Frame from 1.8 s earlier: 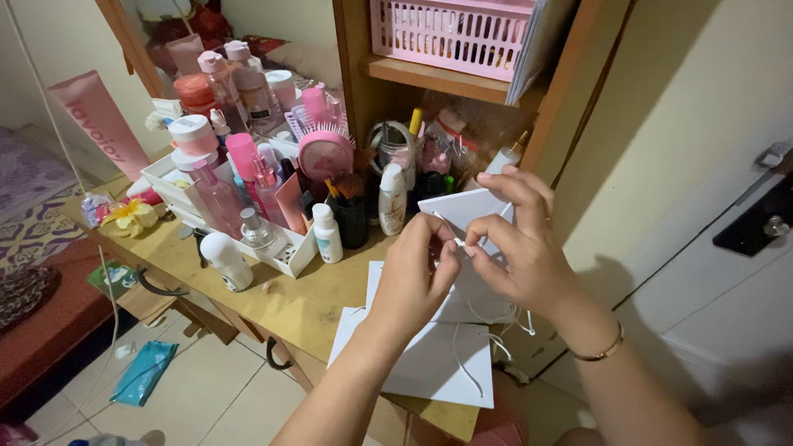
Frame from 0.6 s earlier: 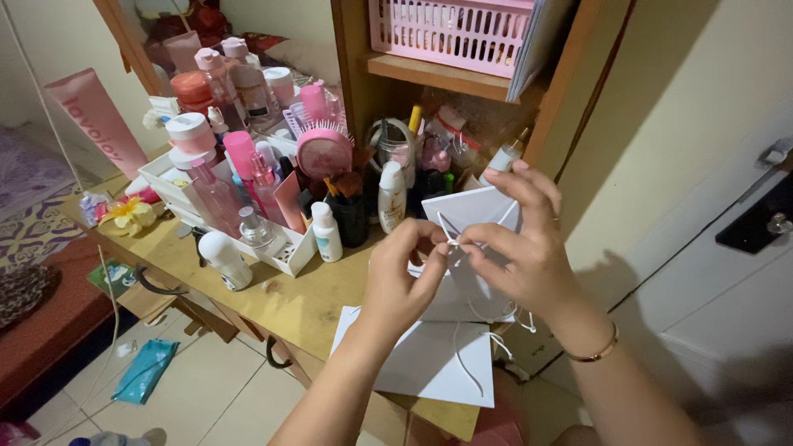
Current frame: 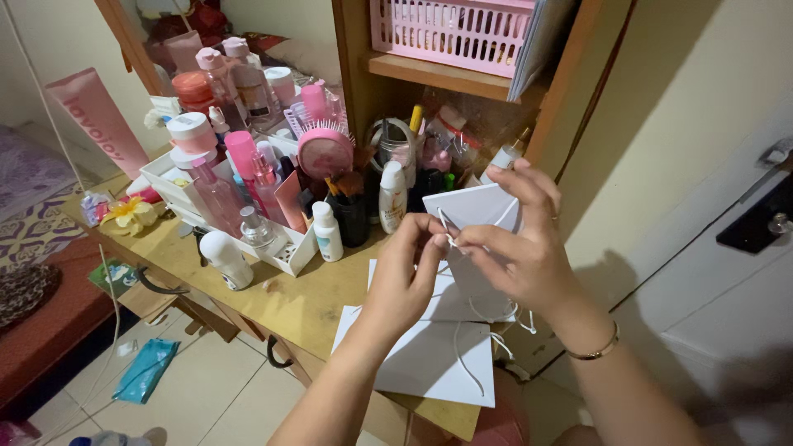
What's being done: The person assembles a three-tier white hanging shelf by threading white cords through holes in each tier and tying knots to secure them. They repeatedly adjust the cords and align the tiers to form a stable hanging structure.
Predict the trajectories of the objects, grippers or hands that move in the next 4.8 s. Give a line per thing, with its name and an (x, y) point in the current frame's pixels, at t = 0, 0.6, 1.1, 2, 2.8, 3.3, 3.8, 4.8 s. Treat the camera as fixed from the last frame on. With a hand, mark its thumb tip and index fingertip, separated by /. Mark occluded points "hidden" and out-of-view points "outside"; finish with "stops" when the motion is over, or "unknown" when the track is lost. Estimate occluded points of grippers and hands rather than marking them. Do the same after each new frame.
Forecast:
white tiered hanging shelf with cords: (472, 256) (471, 257) (469, 251) (466, 224) (473, 191) (460, 193) (460, 185) (447, 270)
left hand: (446, 236)/(443, 236) (440, 240)/(440, 234) (437, 245)/(438, 241) (407, 254)/(406, 248) (400, 242)/(399, 233) (395, 248)/(395, 244) (401, 251)/(393, 248) (422, 258)/(425, 255)
right hand: (466, 247)/(466, 240) (466, 249)/(464, 242) (459, 258)/(463, 253) (499, 245)/(499, 236) (511, 203)/(470, 186) (513, 207)/(473, 189) (516, 208)/(481, 180) (432, 264)/(437, 253)

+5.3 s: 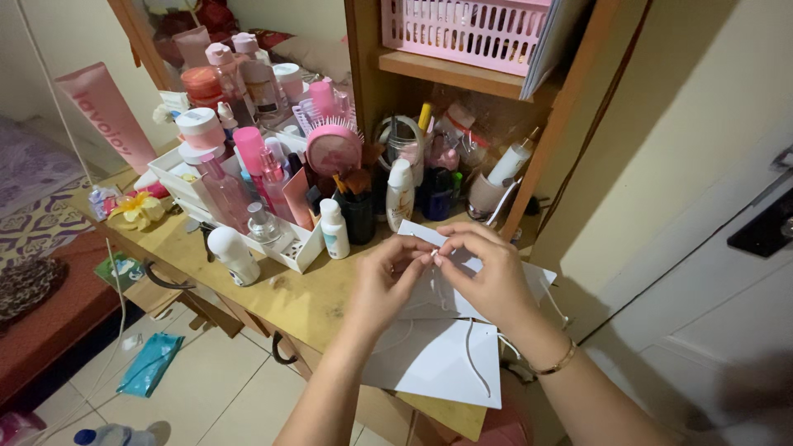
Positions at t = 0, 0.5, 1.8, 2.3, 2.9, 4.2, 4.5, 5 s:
white tiered hanging shelf with cords: (452, 275) (451, 273) (456, 271) (480, 181) (481, 174) (484, 171) stops
left hand: (428, 257)/(430, 249) (430, 269)/(419, 259) (424, 279)/(420, 275) (414, 255)/(410, 252) (415, 250)/(404, 225) (402, 243)/(407, 229) (391, 239)/(398, 240) (393, 232)/(405, 228)
right hand: (441, 259)/(447, 252) (442, 273)/(447, 267) (475, 268)/(455, 238) (515, 199)/(497, 192) (488, 202)/(473, 192) (502, 189)/(484, 181) (503, 185)/(484, 179) (493, 188)/(478, 187)

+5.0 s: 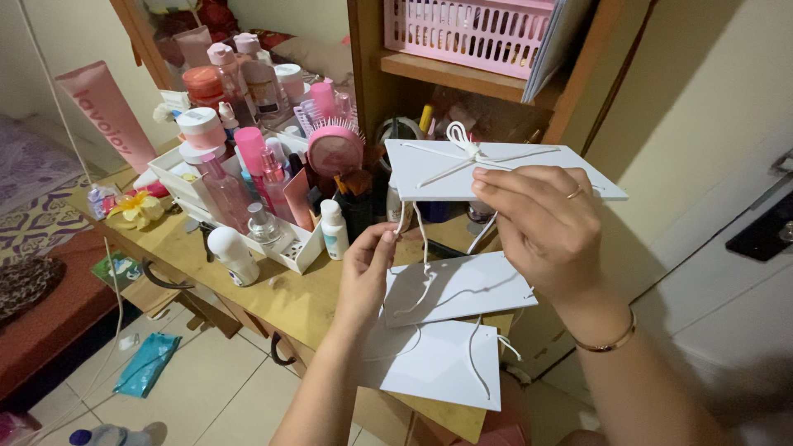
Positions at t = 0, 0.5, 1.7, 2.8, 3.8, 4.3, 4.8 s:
white tiered hanging shelf with cords: (483, 172) (484, 173) (487, 169) (485, 207) (462, 223) (470, 227) (472, 227)
left hand: (392, 235)/(404, 230) (392, 232)/(399, 231) (394, 234)/(405, 237) (459, 271)/(383, 156) (418, 245)/(384, 175) (424, 268)/(392, 181) (431, 302)/(394, 195)
right hand: (492, 192)/(476, 192) (494, 195)/(479, 192) (496, 192)/(479, 193) (474, 239)/(464, 240) (501, 25)/(497, 37) (529, 4)/(529, 17) outside

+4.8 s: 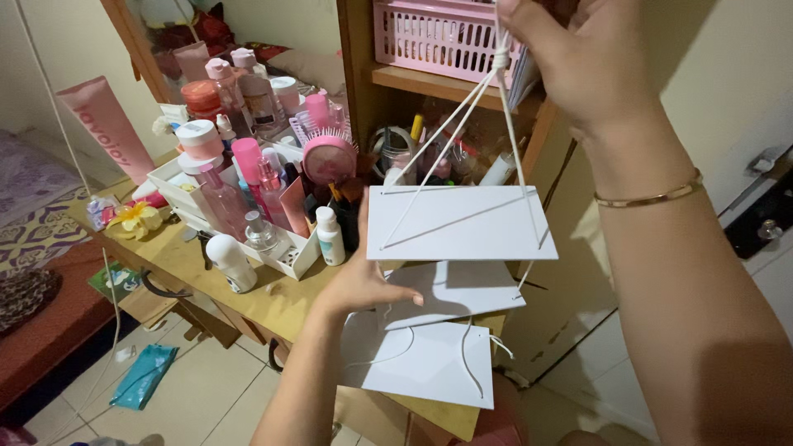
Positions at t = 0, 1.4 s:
left hand: (422, 301)/(386, 200) (413, 275)/(390, 197)
right hand: (503, 3)/(510, 12) outside

